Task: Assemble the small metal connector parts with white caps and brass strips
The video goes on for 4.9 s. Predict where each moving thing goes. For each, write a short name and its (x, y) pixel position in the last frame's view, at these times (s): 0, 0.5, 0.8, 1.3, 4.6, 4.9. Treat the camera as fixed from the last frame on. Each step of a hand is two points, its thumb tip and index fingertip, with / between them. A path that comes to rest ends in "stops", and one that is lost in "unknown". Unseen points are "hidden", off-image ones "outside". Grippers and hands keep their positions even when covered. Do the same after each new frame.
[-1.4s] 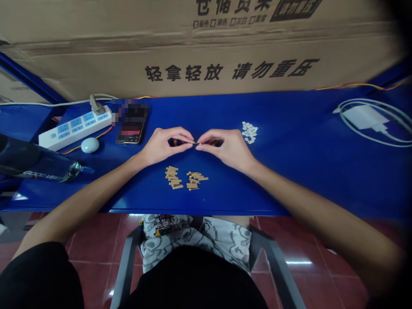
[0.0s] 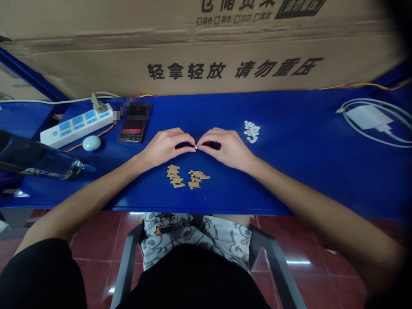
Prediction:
left hand: (196, 150)/(195, 146) (189, 141)/(195, 130) (189, 141)/(192, 127) (189, 141)/(193, 127) unknown
right hand: (200, 147)/(196, 149) (203, 143)/(195, 142) (206, 141)/(195, 129) (206, 143)/(196, 130) (307, 83)/(288, 66) (253, 126)/(253, 126)

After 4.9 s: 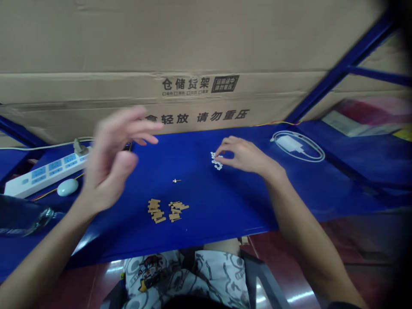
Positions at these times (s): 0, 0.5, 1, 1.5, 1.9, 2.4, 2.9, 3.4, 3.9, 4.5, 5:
small white cap: hidden hidden hidden hidden (186, 176) (182, 181) (181, 180) (181, 179) (178, 179) (175, 178) (176, 176)
left hand: (138, 155)/(150, 134) (169, 196)/(168, 195) (175, 199)/(175, 201) (174, 195)/(175, 196) (174, 193)/(175, 194) (173, 180)/(174, 181) (174, 181)/(175, 181) (174, 180)/(174, 181) (178, 184)/(174, 184) (173, 178)/(173, 179) (166, 176)/(172, 173)
right hand: (215, 157)/(216, 157) (215, 164)/(215, 165) (196, 169)/(195, 172) (190, 171)/(189, 172) (187, 177)/(183, 177) (182, 183)/(182, 181) (182, 180)/(180, 180) (182, 180)/(181, 180) (180, 186)/(177, 187) (179, 177)/(180, 179) (180, 176)/(179, 178)

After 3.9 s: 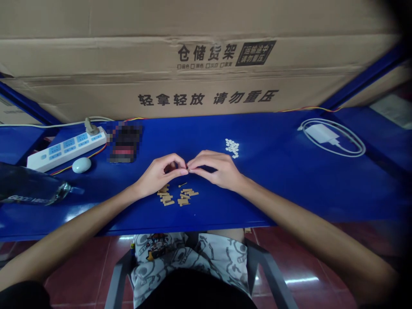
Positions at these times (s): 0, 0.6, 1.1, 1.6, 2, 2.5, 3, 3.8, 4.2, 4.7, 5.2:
brass strip: (183, 185) (183, 185) (183, 185) (183, 185) (183, 185) (183, 185) (183, 185) (185, 184) (184, 183) (185, 171) (187, 168)
left hand: (189, 171)/(185, 171) (184, 164)/(183, 165) (176, 162)/(182, 159) (176, 160)/(181, 158) (174, 161)/(181, 152) (174, 161)/(181, 152) (174, 161)/(181, 152) (183, 183)/(181, 180) (183, 183)/(186, 179) (182, 170)/(182, 170) (182, 168)/(181, 167)
right hand: (191, 173)/(188, 174) (191, 164)/(191, 166) (191, 163)/(189, 165) (196, 158)/(188, 152) (197, 163)/(188, 152) (198, 164)/(189, 152) (198, 164)/(189, 153) (201, 160)/(192, 152) (235, 141)/(231, 143) (220, 152)/(220, 155) (194, 169)/(193, 167)

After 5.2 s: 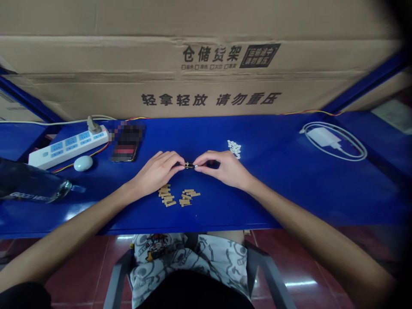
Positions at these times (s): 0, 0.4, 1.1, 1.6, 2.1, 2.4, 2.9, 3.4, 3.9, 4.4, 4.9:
brass strip: (189, 168) (189, 168) (189, 167) (189, 168) (189, 168) (189, 162) (191, 160) stops
small white cap: (195, 167) (193, 168) (191, 168) (190, 168) (188, 168) (187, 163) (189, 160) stops
left hand: (184, 167)/(182, 167) (185, 169)/(183, 168) (185, 168)/(183, 166) (187, 169)/(185, 167) (186, 168)/(183, 167) (186, 166)/(182, 163) (176, 160)/(180, 157) (176, 160)/(182, 153) stops
right hand: (196, 169)/(195, 167) (193, 171)/(193, 169) (192, 170)/(191, 169) (192, 172)/(188, 171) (191, 172)/(190, 170) (196, 161)/(193, 163) (195, 159)/(193, 161) (198, 160)/(192, 151) (198, 164)/(192, 150) stops

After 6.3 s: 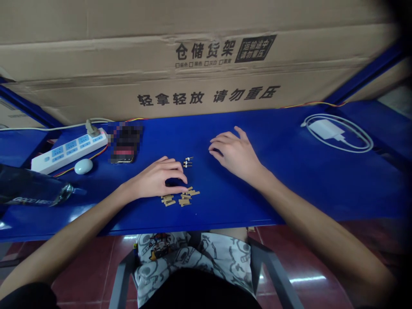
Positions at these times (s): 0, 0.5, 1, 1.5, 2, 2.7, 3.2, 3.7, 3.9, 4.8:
brass strip: (189, 188) (186, 180) (186, 181) (187, 168) (188, 166) (185, 162) (186, 158) (187, 162) stops
small white cap: hidden hidden hidden (192, 170) (192, 166) (192, 164) (193, 158) (192, 163) stops
left hand: (188, 189)/(186, 185) (185, 180)/(185, 180) (184, 183)/(186, 181) (183, 168)/(184, 168) (185, 175)/(187, 167) (181, 165)/(182, 164) (180, 162)/(181, 161) (184, 165)/(185, 164) (183, 165)/(185, 163) (185, 167)/(186, 167)
right hand: (215, 148)/(209, 154) (215, 149)/(209, 154) (210, 148)/(206, 151) (192, 172)/(186, 169) (192, 167)/(188, 166) (192, 167)/(190, 164) (195, 159)/(190, 156) (192, 167)/(188, 160) (193, 166)/(188, 162) (194, 167)/(190, 164)

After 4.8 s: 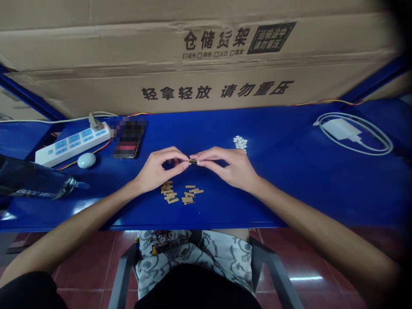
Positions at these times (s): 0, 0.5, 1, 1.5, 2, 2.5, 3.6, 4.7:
brass strip: (193, 160) (192, 165) (193, 168) (192, 163) (192, 158) (196, 151) stops
small white cap: (198, 162) (196, 166) (197, 169) (191, 164) (190, 159) (193, 150) stops
left hand: (190, 165)/(191, 165) (190, 167)/(192, 167) (190, 169)/(193, 168) (190, 164)/(189, 164) (188, 161)/(188, 161) (178, 155)/(184, 153) (177, 156)/(185, 147) (175, 173)/(183, 159)
right hand: (200, 165)/(195, 162) (200, 170)/(194, 170) (198, 173)/(196, 167) (195, 166)/(194, 165) (197, 161)/(196, 162) (201, 146)/(199, 150) (203, 155)/(195, 144) (204, 158)/(195, 145)

